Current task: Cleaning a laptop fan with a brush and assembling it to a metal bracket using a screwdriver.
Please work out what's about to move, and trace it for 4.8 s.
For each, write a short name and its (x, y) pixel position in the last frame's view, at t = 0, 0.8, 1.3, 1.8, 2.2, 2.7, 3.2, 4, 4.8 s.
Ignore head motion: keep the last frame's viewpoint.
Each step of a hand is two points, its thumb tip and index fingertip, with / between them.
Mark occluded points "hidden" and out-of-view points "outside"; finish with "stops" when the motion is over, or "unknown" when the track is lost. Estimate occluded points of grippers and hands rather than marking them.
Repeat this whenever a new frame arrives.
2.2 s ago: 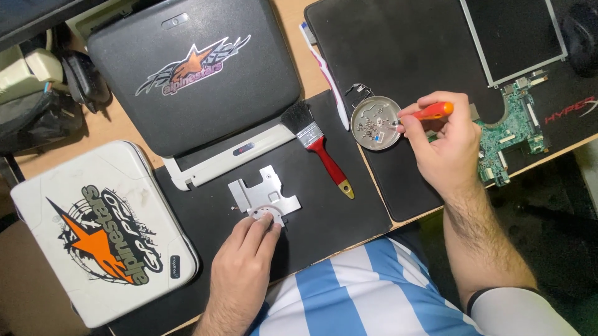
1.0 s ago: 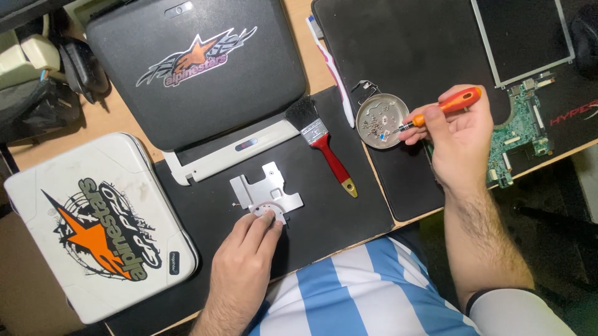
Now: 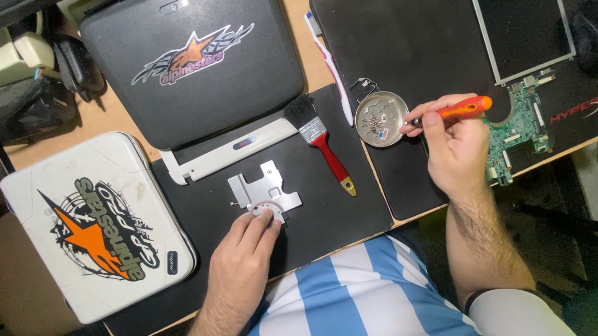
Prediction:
orange and red screwdriver: (450, 112) (401, 140) (394, 167) (425, 167) (404, 184) (413, 182) (404, 183) (408, 183) (406, 178)
round metal dish of screws: (382, 119) (374, 145) (362, 177) stops
right hand: (431, 109)/(427, 112) (371, 176)/(397, 136) (363, 215)/(378, 157) (397, 173)/(397, 166) (386, 199)/(397, 192) (393, 189)/(406, 181) (387, 192)/(405, 182) (396, 186)/(405, 181) (396, 183)/(405, 178)

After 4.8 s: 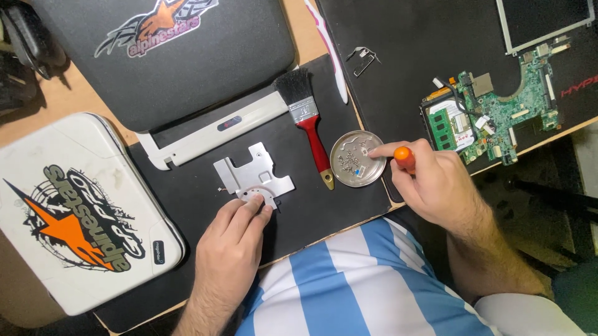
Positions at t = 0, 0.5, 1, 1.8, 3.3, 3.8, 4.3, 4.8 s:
orange and red screwdriver: (405, 159) (408, 157) (411, 156) (392, 168) (390, 168) (398, 166) (406, 158) (396, 160)
right hand: (394, 164)/(404, 159) (399, 162)/(407, 159) (402, 160)/(412, 160) (391, 175)/(388, 164) (390, 175)/(392, 165) (391, 179)/(386, 163) (380, 162)/(406, 143) (371, 163)/(396, 148)

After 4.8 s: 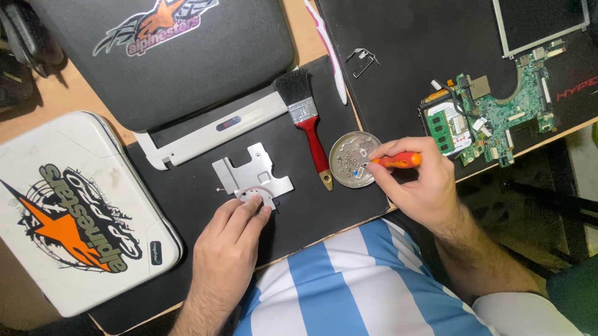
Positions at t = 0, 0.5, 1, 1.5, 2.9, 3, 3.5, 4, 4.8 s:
orange and red screwdriver: (394, 161) (402, 159) (409, 153) (411, 152) (312, 178) (303, 179) (296, 179) (295, 180) (277, 175)
silver metal bracket with laptop fan: (252, 178) (253, 178) (252, 179) (251, 179) (244, 180) stops
left hand: (251, 215)/(265, 208) (249, 217)/(264, 208) (251, 217)/(264, 209) (251, 218)/(261, 210) (248, 215)/(257, 209) (250, 213)/(252, 211) (256, 218)/(258, 209) (257, 218)/(259, 206) (248, 219)/(256, 210)
right hand: (369, 165)/(394, 150) (374, 163)/(400, 148) (381, 160)/(408, 144) (383, 160)/(412, 142) (297, 187)/(322, 155) (292, 188)/(309, 161) (283, 186)/(301, 157) (282, 188)/(298, 160) (269, 180)/(283, 155)

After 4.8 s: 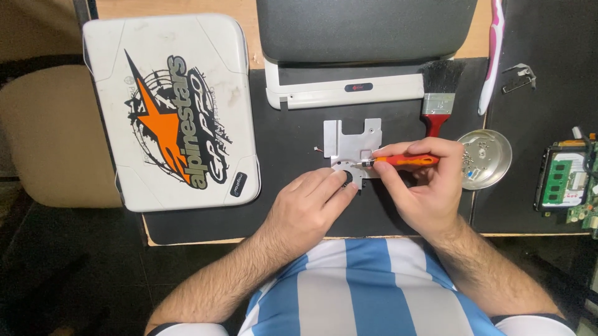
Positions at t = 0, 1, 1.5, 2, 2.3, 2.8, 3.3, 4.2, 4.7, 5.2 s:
orange and red screwdriver: (394, 161) (390, 162) (374, 170) hidden hidden hidden hidden hidden hidden hidden
left hand: (346, 191)/(354, 186) (348, 192)/(355, 185) (349, 194)/(356, 184) (349, 196)/(352, 187) (339, 189)/(347, 189) (340, 189)/(343, 189) (336, 190)/(341, 192) (339, 190)/(345, 188) (341, 189)/(339, 196) (339, 189)/(340, 193)
right hand: (380, 162)/(413, 144) (376, 164)/(408, 150) (366, 172)/(383, 163) (367, 178)/(368, 174) (382, 162)/(390, 188) (359, 165)/(374, 186) (369, 168)/(375, 175) (375, 172)/(370, 180) (400, 167)/(376, 171) (381, 168)/(382, 177)

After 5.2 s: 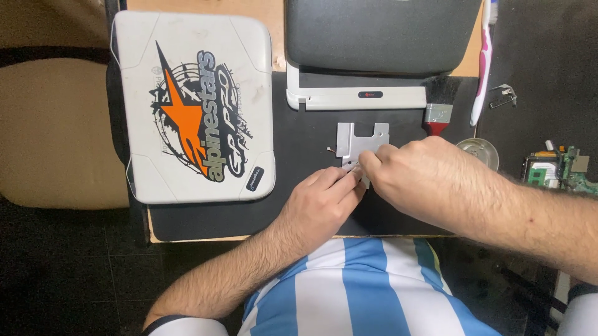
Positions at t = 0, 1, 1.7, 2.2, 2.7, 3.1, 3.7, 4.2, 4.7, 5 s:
orange and red screwdriver: hidden hidden hidden hidden hidden hidden (557, 161) (520, 124) (519, 124) (532, 134)
silver metal bracket with laptop fan: (359, 149) (358, 149) (362, 152) (363, 150) (364, 148) (363, 148) (384, 163) (390, 168) (384, 171) (384, 172)
left hand: (354, 184)/(355, 188) (350, 184)/(360, 185) (350, 183)/(362, 183) (349, 182)/(361, 183) (349, 184)/(364, 180) (346, 185)/(367, 177) (374, 198)/(362, 193) (362, 189)/(354, 199) (336, 189)/(337, 190) (345, 189)/(340, 191)
right hand: (392, 166)/(393, 174) (402, 168)/(385, 168) (391, 164)/(397, 170) (375, 171)/(383, 175) (384, 174)/(381, 171) (378, 170)/(383, 165) (542, 162)/(549, 155) (509, 127)/(519, 114) (506, 124)/(517, 112) (489, 144)/(512, 130)

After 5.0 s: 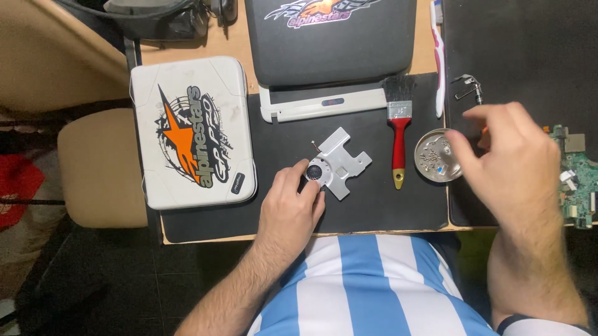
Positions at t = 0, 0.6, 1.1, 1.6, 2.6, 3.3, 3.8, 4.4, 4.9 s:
silver metal bracket with laptop fan: (335, 166) (340, 168) (343, 176) (306, 172) (196, 107) stops
left hand: (317, 188)/(312, 190) (313, 192)/(313, 188) (315, 194)/(313, 195) (278, 193)/(275, 193) (192, 141)/(186, 135) (191, 142)/(178, 128) (320, 198)/(321, 191) (402, 246)/(357, 213) (406, 206)/(372, 207)
right hand: (453, 134)/(471, 117) (377, 202)/(376, 189) (370, 186)/(373, 158) (328, 178)/(325, 169) (298, 201)/(287, 174) (297, 201)/(287, 179) (321, 233)/(308, 203) (419, 214)/(328, 216) (396, 221)/(388, 228)

